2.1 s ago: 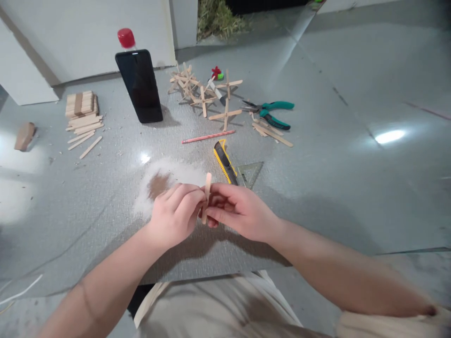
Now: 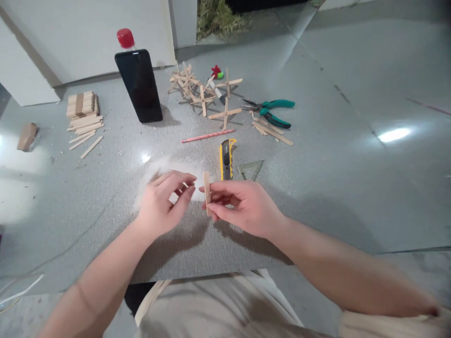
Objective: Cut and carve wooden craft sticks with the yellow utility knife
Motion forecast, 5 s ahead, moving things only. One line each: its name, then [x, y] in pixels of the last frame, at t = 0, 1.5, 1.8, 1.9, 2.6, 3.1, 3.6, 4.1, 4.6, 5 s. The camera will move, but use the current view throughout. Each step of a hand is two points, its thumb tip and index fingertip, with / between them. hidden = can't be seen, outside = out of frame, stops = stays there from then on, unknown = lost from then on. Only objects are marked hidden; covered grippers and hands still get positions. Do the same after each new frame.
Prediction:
left hand: [189, 188]/[194, 184] [200, 199]/[201, 195] [201, 199]/[198, 190] [202, 199]/[196, 188] [200, 202]/[196, 192] [196, 204]/[193, 191] [156, 168]/[153, 159] [198, 198]/[204, 182] [197, 193]/[192, 181] [196, 195]/[197, 186]
right hand: [209, 208]/[201, 203] [207, 205]/[205, 205] [207, 204]/[207, 205] [207, 204]/[206, 204] [206, 207]/[206, 205] [214, 204]/[197, 190] [215, 206]/[199, 190] [211, 206]/[205, 199] [219, 175]/[227, 158] [231, 175]/[229, 169]

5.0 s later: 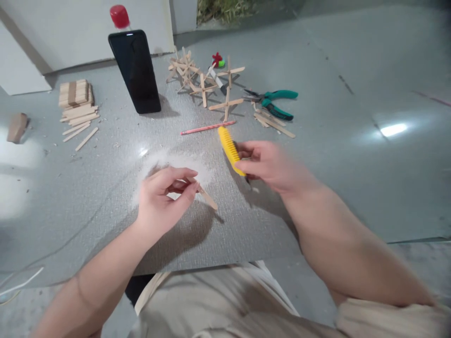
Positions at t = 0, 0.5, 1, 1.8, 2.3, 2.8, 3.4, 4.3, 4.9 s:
notched wooden craft stick: [202, 192] [203, 192] [204, 192] [205, 193] [204, 193] [203, 189] [203, 192] [205, 182] [207, 184]
yellow and black utility knife: [232, 153] [302, 205] [286, 220] [286, 183] [295, 205] [290, 208] [296, 215] [290, 220] [286, 224]
left hand: [195, 187]/[196, 178] [196, 188]/[191, 180] [196, 189]/[192, 181] [197, 190]/[194, 181] [197, 190]/[194, 179] [194, 191]/[197, 184] [194, 190]/[202, 188] [207, 197]/[206, 188] [209, 196]/[204, 185]
right hand: [231, 167]/[229, 161] [248, 193]/[238, 190] [232, 203]/[224, 201] [240, 178]/[229, 183] [236, 197]/[231, 195] [234, 197]/[229, 196] [237, 201]/[231, 200] unknown

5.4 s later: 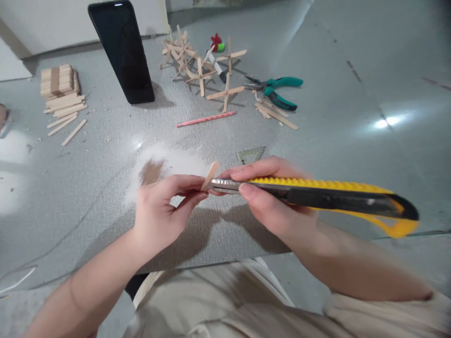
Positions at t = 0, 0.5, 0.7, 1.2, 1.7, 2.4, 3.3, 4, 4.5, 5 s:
notched wooden craft stick: [206, 184] [205, 182] [203, 179] [205, 181] [204, 181] [206, 182] [201, 180] [219, 201] [216, 206] [217, 203]
yellow and black utility knife: [314, 195] [310, 204] [300, 220] [306, 194] [292, 178] [283, 168] [239, 150] [236, 153] stops
left hand: [203, 194]/[205, 187] [202, 195]/[205, 188] [202, 195]/[204, 186] [202, 196]/[206, 186] [202, 196]/[204, 190] [201, 198]/[207, 193] [199, 193]/[198, 188] [216, 209]/[218, 208] [203, 203]/[210, 211] [198, 197]/[205, 205]
right hand: [236, 188]/[229, 183] [233, 193]/[227, 188] [232, 196]/[224, 191] [232, 189]/[229, 181] [234, 182]/[232, 177] [228, 180]/[229, 175] [224, 163]/[234, 153] [216, 191]/[208, 183] [208, 196]/[215, 201] [211, 200]/[222, 198]

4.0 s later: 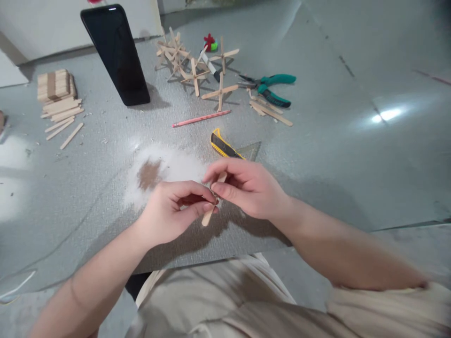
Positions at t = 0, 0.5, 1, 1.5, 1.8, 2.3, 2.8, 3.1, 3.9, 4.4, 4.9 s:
notched wooden craft stick: [214, 199] [212, 204] [213, 200] [215, 198] [214, 202] [214, 193] [213, 198] [213, 197] [203, 193] [204, 193] [206, 190]
left hand: [213, 207]/[214, 206] [200, 202]/[207, 209] [195, 196]/[202, 203] [200, 199]/[208, 209] [204, 201]/[209, 208] [186, 183]/[187, 190] [151, 160]/[155, 154] [159, 166]/[168, 162] [197, 196]/[204, 194] [199, 196]/[204, 196] [211, 199]/[208, 198]
right hand: [210, 188]/[203, 182] [204, 194]/[211, 199] [206, 198]/[217, 195] [207, 196]/[215, 194] [207, 200]/[217, 197] [208, 191]/[218, 193] [209, 192]/[218, 194] [209, 189]/[217, 194] [210, 192]/[204, 193] [211, 192]/[204, 193] [211, 188]/[209, 191]

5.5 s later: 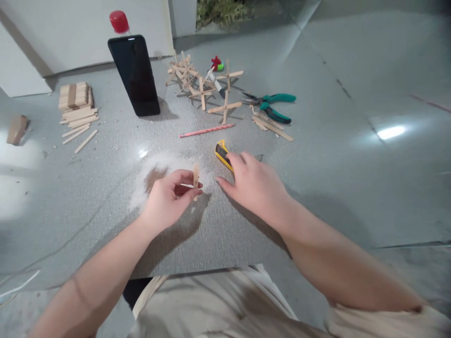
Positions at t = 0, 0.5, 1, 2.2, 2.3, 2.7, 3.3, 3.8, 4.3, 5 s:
notched wooden craft stick: [196, 183] [198, 185] [197, 184] [200, 182] [199, 184] [199, 186] [201, 188] stops
yellow and black utility knife: [229, 161] [236, 155] hidden [276, 205] [276, 205] [277, 205] [278, 194] [278, 203] [277, 197] [265, 184]
left hand: [200, 191]/[197, 182] [203, 195]/[198, 186] [201, 194]/[197, 185] [200, 194]/[201, 184] [200, 194]/[202, 186] [200, 195]/[202, 193] [198, 198]/[201, 197] stops
right hand: [223, 176]/[229, 161] [240, 166]/[237, 160] unknown

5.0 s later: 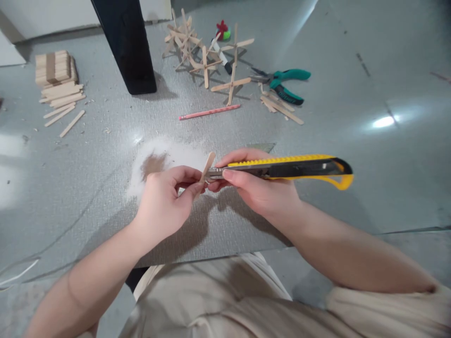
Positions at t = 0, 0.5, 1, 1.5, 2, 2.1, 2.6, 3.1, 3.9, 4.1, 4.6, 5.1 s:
yellow and black utility knife: [282, 169] [282, 187] [274, 166] [269, 163] [284, 170] [287, 172] [287, 174] [287, 169] [305, 199] [308, 193] [292, 168] [287, 168]
left hand: [201, 184]/[206, 184] [196, 183]/[204, 184] [197, 184]/[206, 186] [200, 188]/[210, 187] [202, 186]/[206, 181] [201, 186]/[203, 175] [201, 188]/[205, 186] [200, 188]/[205, 182] [205, 186]/[204, 175] [202, 187]/[205, 178] stops
right hand: [222, 172]/[219, 169] [218, 182]/[215, 175] [223, 176]/[221, 169] [223, 175]/[222, 168] [225, 176]/[223, 171] [226, 177]/[224, 170] [226, 175]/[226, 169] [226, 175]/[225, 169] [230, 184]/[224, 178] [226, 183]/[222, 177] [230, 176]/[225, 171] [231, 178]/[228, 171]

